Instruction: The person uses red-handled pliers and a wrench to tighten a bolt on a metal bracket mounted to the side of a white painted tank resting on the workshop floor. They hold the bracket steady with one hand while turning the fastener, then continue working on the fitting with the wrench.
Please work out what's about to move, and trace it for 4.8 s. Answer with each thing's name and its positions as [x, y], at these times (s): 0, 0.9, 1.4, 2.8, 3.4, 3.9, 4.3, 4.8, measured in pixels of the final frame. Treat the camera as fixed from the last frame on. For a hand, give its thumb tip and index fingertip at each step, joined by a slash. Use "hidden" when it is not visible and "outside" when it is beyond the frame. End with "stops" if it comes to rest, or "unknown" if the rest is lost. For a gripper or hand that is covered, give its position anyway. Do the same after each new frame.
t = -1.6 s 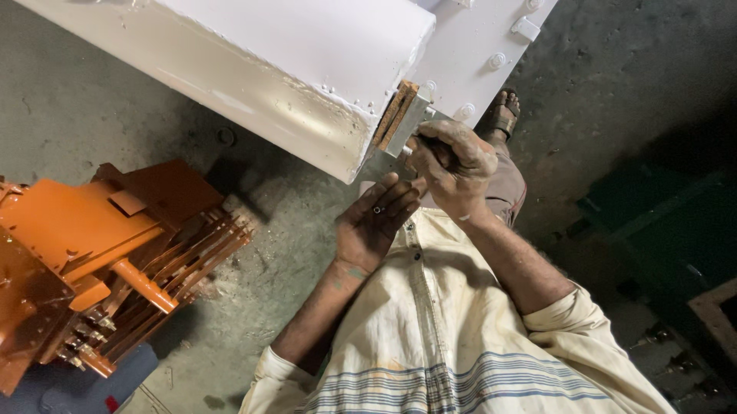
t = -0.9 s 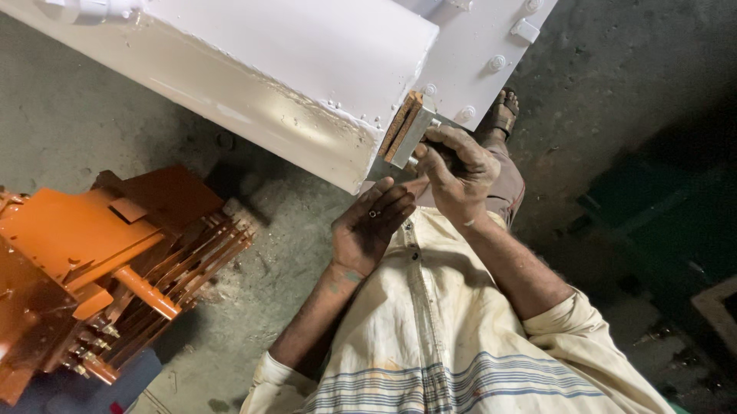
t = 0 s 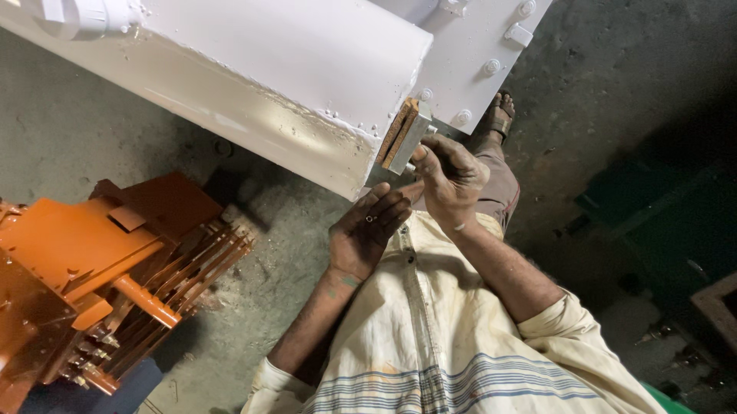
small steel nut: [417, 148] [416, 148] hidden hidden hidden hidden hidden [405, 135]
small steel nut: [370, 219] [371, 218] [373, 217] [377, 215] [378, 215] [369, 209] [366, 206] [350, 217]
left hand: [361, 201]/[385, 188] [362, 198]/[387, 187] [366, 198]/[390, 186] [369, 197]/[395, 185] [374, 196]/[396, 185] [377, 184]/[394, 172] [370, 180]/[387, 173] [340, 199]/[364, 186]
right hand: [417, 152]/[421, 141] [414, 154]/[422, 144] [417, 151]/[419, 147] [415, 147]/[421, 135] [423, 147]/[423, 136] [395, 144]/[387, 139] [380, 168]/[385, 143] [412, 141]/[410, 131]

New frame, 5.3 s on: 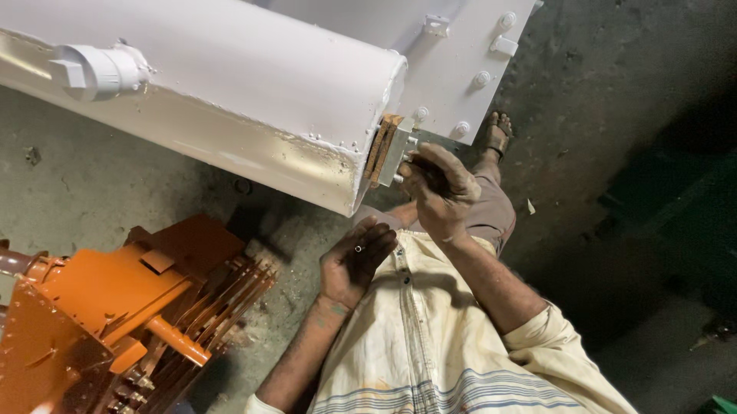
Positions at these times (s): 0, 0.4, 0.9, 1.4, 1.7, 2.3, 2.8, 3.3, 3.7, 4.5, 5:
small steel nut: [358, 248] [361, 249] [362, 246] [362, 245] [362, 244] [364, 243] [362, 243] [370, 240] [396, 241] [462, 152] [445, 131]
left hand: [352, 234]/[370, 222] [358, 237]/[376, 224] [357, 231]/[377, 220] [358, 227]/[380, 220] [356, 226]/[380, 217] [358, 226]/[379, 217] [357, 224]/[379, 217] [365, 223]/[389, 213] [382, 231]/[411, 192] [390, 213]/[415, 204] [388, 215]/[407, 205]
right hand: [404, 172]/[417, 158] [414, 171]/[423, 158] [417, 171]/[429, 160] [422, 167]/[428, 158] [421, 169]/[426, 156] [417, 164]/[425, 154] [438, 168]/[428, 153] [416, 162]/[412, 165] [445, 216]/[446, 196] [452, 164]/[472, 158] [443, 142]/[452, 125]

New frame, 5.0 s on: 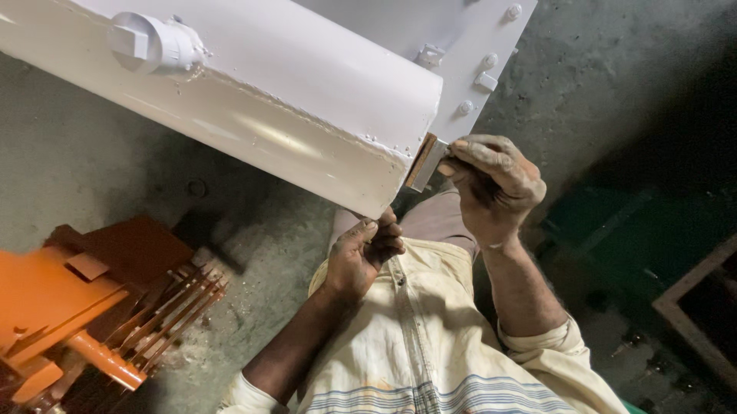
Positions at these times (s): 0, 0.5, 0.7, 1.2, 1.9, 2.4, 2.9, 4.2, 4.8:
small steel nut: hidden hidden hidden hidden hidden hidden hidden [415, 252] [419, 223]
left hand: [371, 225]/[389, 216] [377, 223]/[396, 218] [379, 221]/[398, 217] [375, 221]/[393, 217] [370, 223]/[388, 216] [373, 223]/[391, 219] [380, 222]/[397, 219] [387, 232]/[431, 199] [375, 229]/[405, 217]
right hand: [445, 161]/[458, 147] [446, 156]/[462, 146] [450, 144]/[454, 149] [443, 162]/[461, 140] [445, 147]/[453, 139] [444, 159]/[455, 149] [449, 143]/[452, 154] [426, 264]/[430, 247] [445, 214]/[449, 201]

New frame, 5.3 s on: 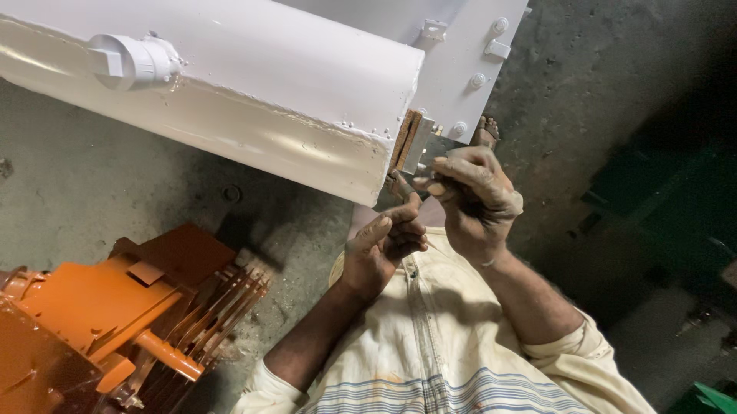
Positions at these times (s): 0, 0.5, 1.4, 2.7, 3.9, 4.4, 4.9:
left hand: [384, 218]/[412, 213] [380, 218]/[409, 211] [395, 213]/[420, 209] [410, 220]/[434, 215] [458, 223]/[458, 237] [516, 351]/[509, 363] outside
right hand: [433, 179]/[437, 165] [423, 179]/[434, 159] [434, 160]/[440, 170] [442, 147]/[439, 172] [493, 326]/[505, 317] outside outside

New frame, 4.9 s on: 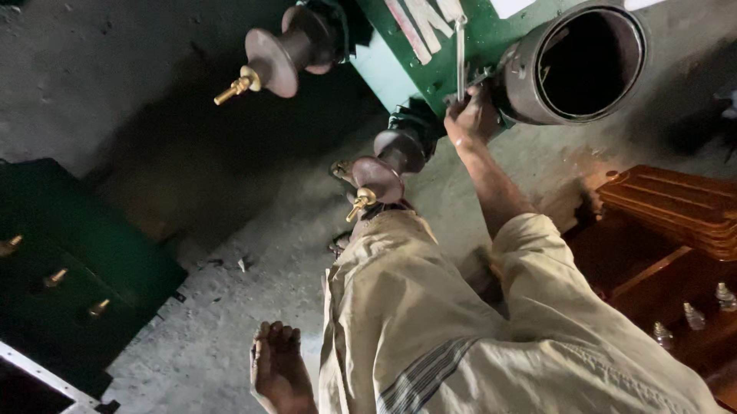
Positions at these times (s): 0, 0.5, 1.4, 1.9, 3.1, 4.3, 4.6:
small steel wrench: [481, 78] [459, 82] [276, 340] outside outside outside outside
long steel ring spanner: [461, 60] [437, 58] hidden hidden hidden hidden hidden
left hand: [259, 342]/[267, 326] [277, 329]/[281, 312] [268, 406]/[257, 397] outside outside outside outside
right hand: [447, 83]/[464, 66] [447, 77]/[450, 48] [258, 389]/[244, 395] outside outside outside outside

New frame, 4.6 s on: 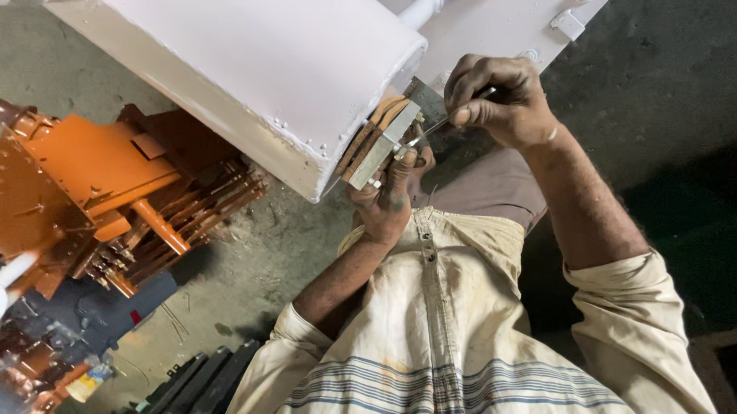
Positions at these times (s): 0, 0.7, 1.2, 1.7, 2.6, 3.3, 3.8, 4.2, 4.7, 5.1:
small steel nut: [398, 149] [415, 139] hidden hidden hidden hidden hidden hidden hidden hidden
small steel nut: hidden [397, 157] [397, 157] [397, 157] [397, 157] [397, 157] [397, 157] [397, 157] [442, 121] [463, 92]
small steel nut: [374, 183] [374, 183] [374, 183] [374, 183] [412, 154] [432, 158] [432, 158] [428, 146] [401, 164] [401, 164]
small steel wrench: [444, 120] [409, 173] [482, 102] [414, 189] [408, 173] hidden hidden hidden [475, 108] [409, 167]
left hand: [408, 155]/[406, 156] [400, 158]/[403, 173] [418, 155]/[436, 160] [417, 157]/[426, 155] [372, 160]/[381, 158] [366, 179]/[378, 169] [368, 182]/[379, 173] [358, 179]/[368, 171] [360, 182]/[371, 173] [364, 188]/[375, 180]
right hand: [453, 119]/[452, 105] [397, 184]/[412, 151] [535, 6]/[498, 40] [403, 210]/[417, 188] [420, 167]/[422, 140] [480, 70]/[471, 33] [529, 105]/[569, 70] [442, 126]/[437, 107] outside [430, 159]/[420, 147]

